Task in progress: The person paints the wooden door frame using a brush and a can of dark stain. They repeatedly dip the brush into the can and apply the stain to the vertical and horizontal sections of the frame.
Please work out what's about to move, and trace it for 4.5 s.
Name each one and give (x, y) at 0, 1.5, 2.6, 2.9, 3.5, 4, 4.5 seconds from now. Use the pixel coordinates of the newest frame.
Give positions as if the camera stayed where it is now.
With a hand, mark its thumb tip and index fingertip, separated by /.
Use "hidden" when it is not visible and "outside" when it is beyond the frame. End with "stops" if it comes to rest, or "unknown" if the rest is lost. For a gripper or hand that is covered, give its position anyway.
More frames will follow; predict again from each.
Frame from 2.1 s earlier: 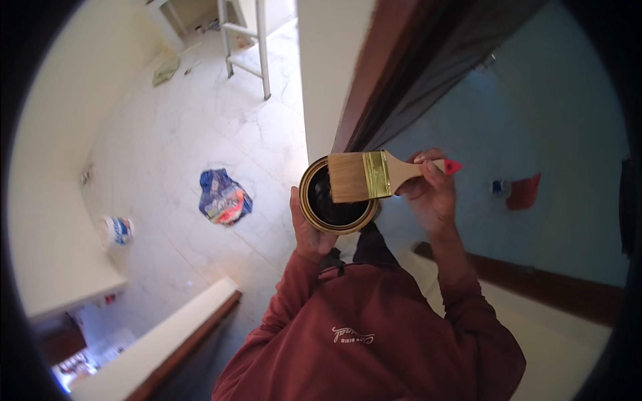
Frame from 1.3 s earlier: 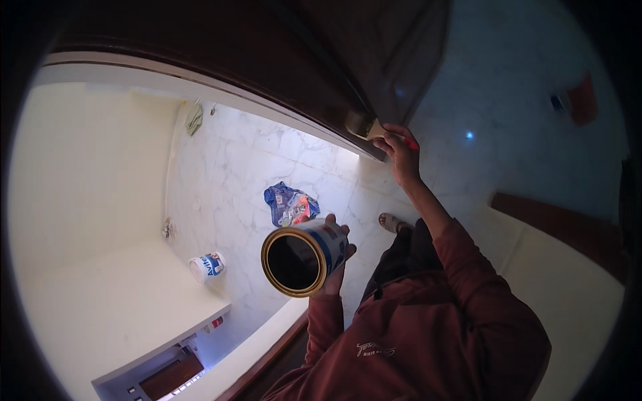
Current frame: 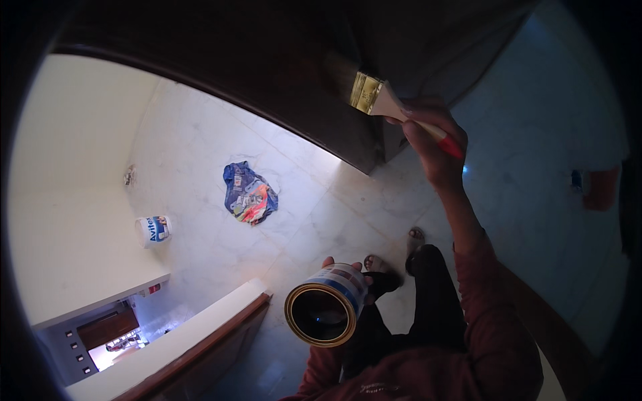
wooden paintbrush with red tip: (379, 98) (382, 146) (386, 165) (384, 165) stops
open can of dark stain: (326, 306) (340, 249) (344, 244) (348, 245) (349, 243) (348, 246) (343, 253)
left hand: (310, 288)/(331, 257) (336, 247)/(344, 228) (342, 238)/(349, 221) (345, 237)/(352, 220) (346, 236)/(354, 218) (344, 238)/(351, 220) (338, 246)/(346, 226)
right hand: (407, 126)/(403, 114) (384, 154)/(382, 146) (385, 171)/(386, 166) (388, 175)/(388, 169) (385, 175)/(385, 170) stops

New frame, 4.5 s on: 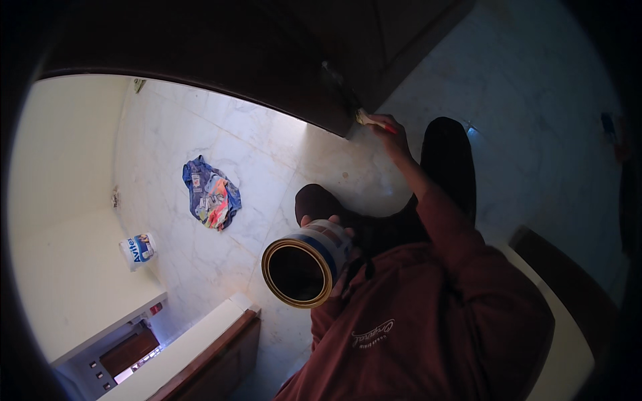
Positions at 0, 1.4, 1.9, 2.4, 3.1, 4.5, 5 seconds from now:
wooden paintbrush with red tip: (366, 119) (364, 128) (309, 77) (360, 108) (323, 105) (353, 48) (347, 85)
open can of dark stain: (304, 266) (303, 258) (309, 261) (325, 234) (340, 186) (314, 149) (292, 237)
left hand: (294, 254)/(308, 217) (295, 248)/(307, 216) (298, 255)/(309, 223) (301, 238)/(324, 211) (294, 204)/(320, 177) (268, 178)/(302, 133) (273, 249)/(289, 215)
right hand: (371, 129)/(371, 120) (366, 130)/(367, 126) (340, 100)/(338, 78) (400, 121)/(393, 106) (399, 36)/(361, 13) (422, 69)/(397, 55) (378, 93)/(377, 79)

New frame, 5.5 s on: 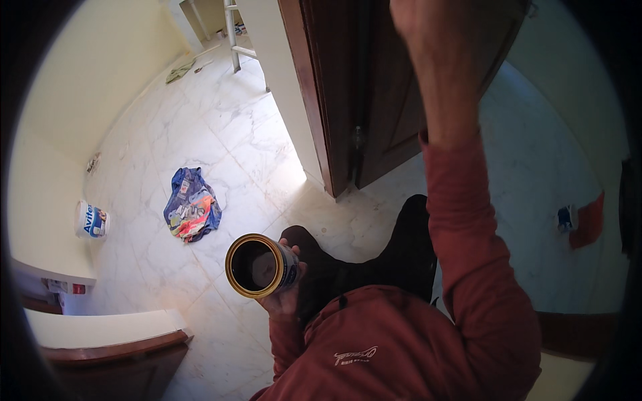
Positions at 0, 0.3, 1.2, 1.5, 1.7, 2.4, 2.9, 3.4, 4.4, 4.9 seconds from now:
wooden paintbrush with red tip: (363, 132) (363, 124) (357, 168) (358, 195) (357, 195) (358, 145) outside (308, 50) (268, 182) (269, 206)
open can of dark stain: (261, 266) (257, 275) (262, 232) (249, 208) (251, 206) (256, 226) (259, 222) (263, 223) (281, 217) (287, 215)
left hand: (246, 272)/(265, 244) (244, 275)/(260, 250) (251, 233)/(266, 208) (240, 216)/(252, 188) (240, 215)/(255, 190) (238, 242)/(251, 215) (235, 236)/(250, 212) (235, 238)/(250, 217) (246, 232)/(266, 209) (252, 230)/(272, 208)

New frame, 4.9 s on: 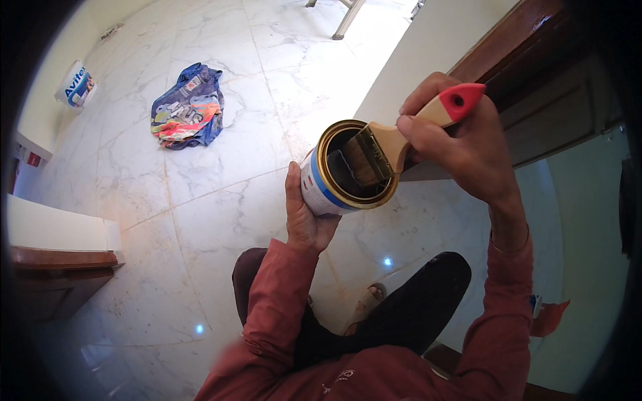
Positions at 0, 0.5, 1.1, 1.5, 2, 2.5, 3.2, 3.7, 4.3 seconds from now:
wooden paintbrush with red tip: (391, 143) (425, 145) (470, 115) (388, 157) (383, 167) (370, 169) (363, 167) (368, 170) (370, 167)
open can of dark stain: (348, 169) (353, 166) (288, 150) (283, 152) (277, 161) (283, 158) stops
left hand: (287, 164)/(330, 150) (290, 164)/(334, 147) (221, 169)/(256, 138) (219, 170)/(254, 138) (211, 167)/(246, 133) (214, 167)/(247, 132) (212, 169)/(245, 134) (217, 167)/(253, 129) (215, 171)/(250, 134)
right hand: (405, 121)/(409, 116) (471, 145)/(460, 136) (469, 130)/(475, 124) (388, 172)/(388, 169) (384, 163)/(387, 160) (370, 167)/(373, 163) (359, 165)/(365, 161) (355, 153)/(358, 149) (363, 151)/(368, 147)

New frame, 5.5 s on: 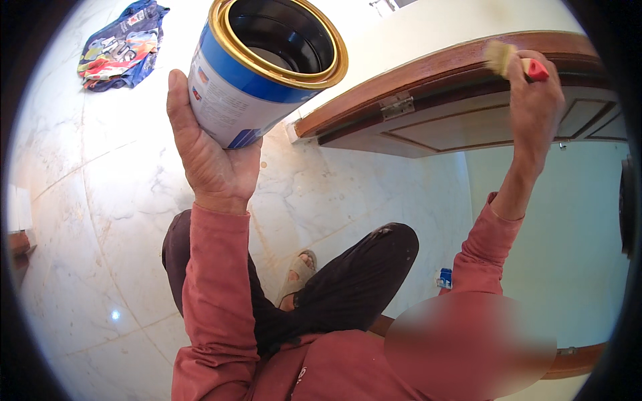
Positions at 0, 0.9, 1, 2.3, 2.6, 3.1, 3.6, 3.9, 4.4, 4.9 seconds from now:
wooden paintbrush with red tip: (509, 61) (427, 73) (488, 60) hidden (570, 42) hidden (450, 56) (453, 75) (453, 89) (340, 149)
open can of dark stain: (263, 72) (249, 73) (252, 75) (258, 83) (255, 81) (258, 82) (256, 83) (253, 84) (244, 83) (281, 100)
left hand: (167, 77)/(216, 52) (164, 90)/(211, 60) (168, 88)/(209, 62) (185, 86)/(230, 66) (180, 87)/(226, 65) (185, 87)/(232, 67) (180, 87)/(230, 65) (188, 91)/(241, 63) (201, 87)/(253, 65) (272, 99)/(297, 78)
right hand: (516, 54)/(521, 55) (436, 66)/(438, 68) (503, 53)/(501, 56) unknown

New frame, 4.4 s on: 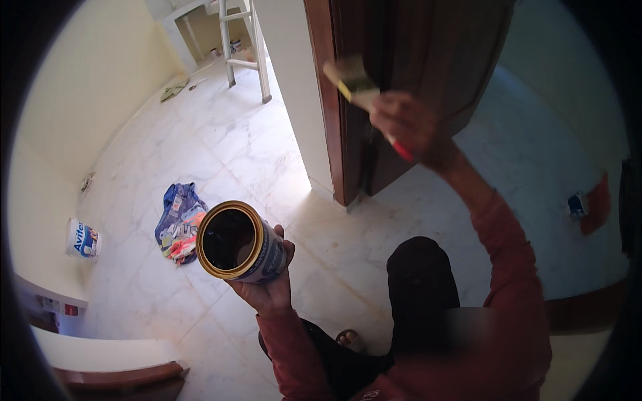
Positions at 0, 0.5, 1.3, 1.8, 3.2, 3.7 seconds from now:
wooden paintbrush with red tip: (363, 94) (377, 196) (377, 194) (374, 170) hidden hidden
open can of dark stain: (239, 243) (260, 240) (274, 244) (280, 244) hidden hidden
left hand: (217, 264)/(237, 227) (249, 248)/(263, 214) (268, 242)/(282, 214) (270, 237)/(286, 210) unknown
right hand: (379, 126)/(373, 118) (383, 196)/(383, 192) (379, 198)/(378, 195) (390, 173)/(386, 171) unknown

